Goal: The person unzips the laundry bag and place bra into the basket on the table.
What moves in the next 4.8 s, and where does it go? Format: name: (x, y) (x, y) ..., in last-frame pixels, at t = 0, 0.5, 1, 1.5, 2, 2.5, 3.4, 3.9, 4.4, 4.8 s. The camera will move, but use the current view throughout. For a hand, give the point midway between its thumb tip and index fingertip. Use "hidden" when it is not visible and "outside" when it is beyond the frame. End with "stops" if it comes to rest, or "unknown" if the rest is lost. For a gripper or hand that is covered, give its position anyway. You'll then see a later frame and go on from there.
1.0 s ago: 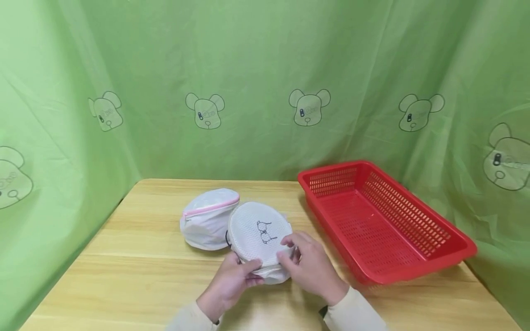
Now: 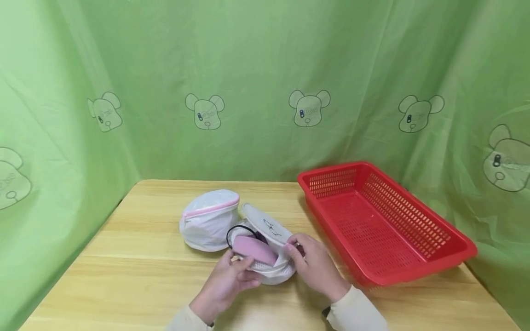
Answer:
left hand: (267, 251) (257, 250) (259, 261) (262, 266) (260, 264) (261, 265) (263, 268) (262, 271) stops
right hand: (299, 245) (313, 224) (315, 209) (311, 202) (311, 202) (305, 207) (268, 237) (263, 261) (268, 246) (268, 256)

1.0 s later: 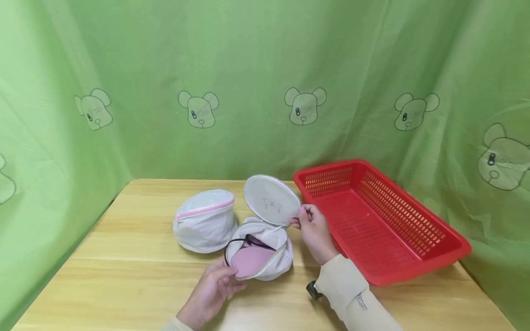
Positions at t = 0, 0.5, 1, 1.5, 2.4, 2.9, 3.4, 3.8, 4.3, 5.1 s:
left hand: (255, 263) (258, 267) (255, 265) (256, 266) (258, 269) (258, 273) (258, 275) stops
right hand: (311, 208) (307, 201) (307, 201) (301, 207) (264, 238) (259, 262) (264, 247) (263, 256) (267, 257) (273, 251)

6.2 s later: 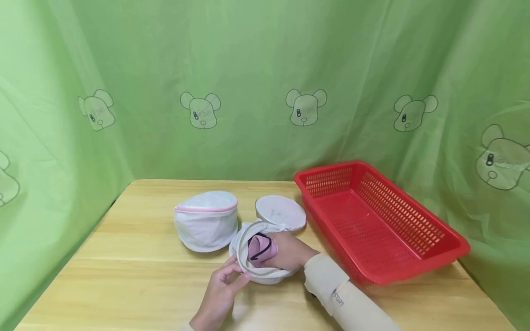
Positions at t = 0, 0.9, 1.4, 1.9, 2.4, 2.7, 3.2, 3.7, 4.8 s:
pink bra with black straps: (262, 248) (266, 247) (266, 244) (267, 242) (267, 239) (267, 236) (266, 231) (271, 225) (281, 216)
left hand: (264, 272) (258, 263) (252, 258) (249, 257) stops
right hand: (267, 256) (274, 255) (276, 253) (278, 251) (283, 247) (284, 244) (285, 239) (288, 231) (298, 220)

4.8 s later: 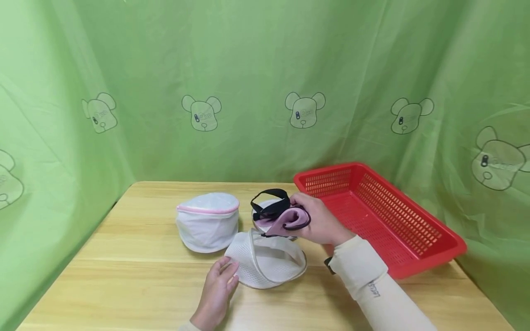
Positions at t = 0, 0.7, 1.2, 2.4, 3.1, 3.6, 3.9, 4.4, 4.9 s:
pink bra with black straps: (281, 216) (301, 207) (313, 201) (338, 198) (354, 198) (363, 200) (367, 209) (376, 216) (370, 232)
right hand: (298, 220) (315, 212) (326, 208) (355, 202) (370, 199) (379, 197) (382, 199) (386, 199) (391, 195)

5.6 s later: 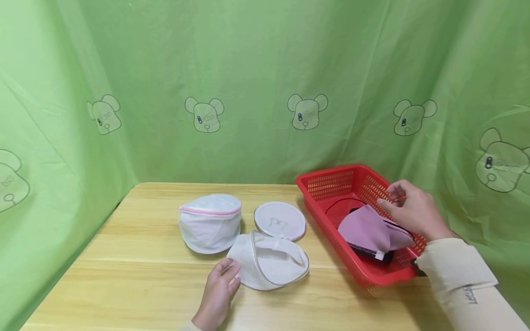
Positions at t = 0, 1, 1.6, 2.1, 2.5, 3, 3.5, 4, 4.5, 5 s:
white mesh laundry bag with printed lid: (270, 251) (271, 251) (270, 250) (270, 250) (270, 250) (271, 247) (274, 228) (273, 217) stops
left hand: (249, 259) (253, 262) (239, 248) (210, 229) (204, 224) (213, 225) (213, 227) (216, 229) stops
right hand: (392, 197) (361, 199) (321, 208) (267, 255) (254, 316) (265, 304) (270, 271) (267, 261) (269, 262) (263, 258)

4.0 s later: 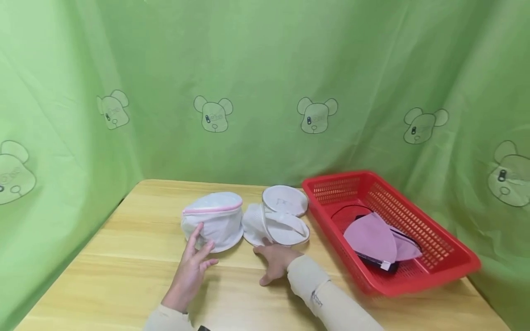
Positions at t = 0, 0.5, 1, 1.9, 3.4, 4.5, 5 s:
left hand: (221, 230) (219, 230) (221, 231) (220, 235) (218, 241) (231, 243) (231, 244)
right hand: (270, 264) (272, 265) (267, 261) (235, 220) (259, 224) (236, 251) (240, 253)

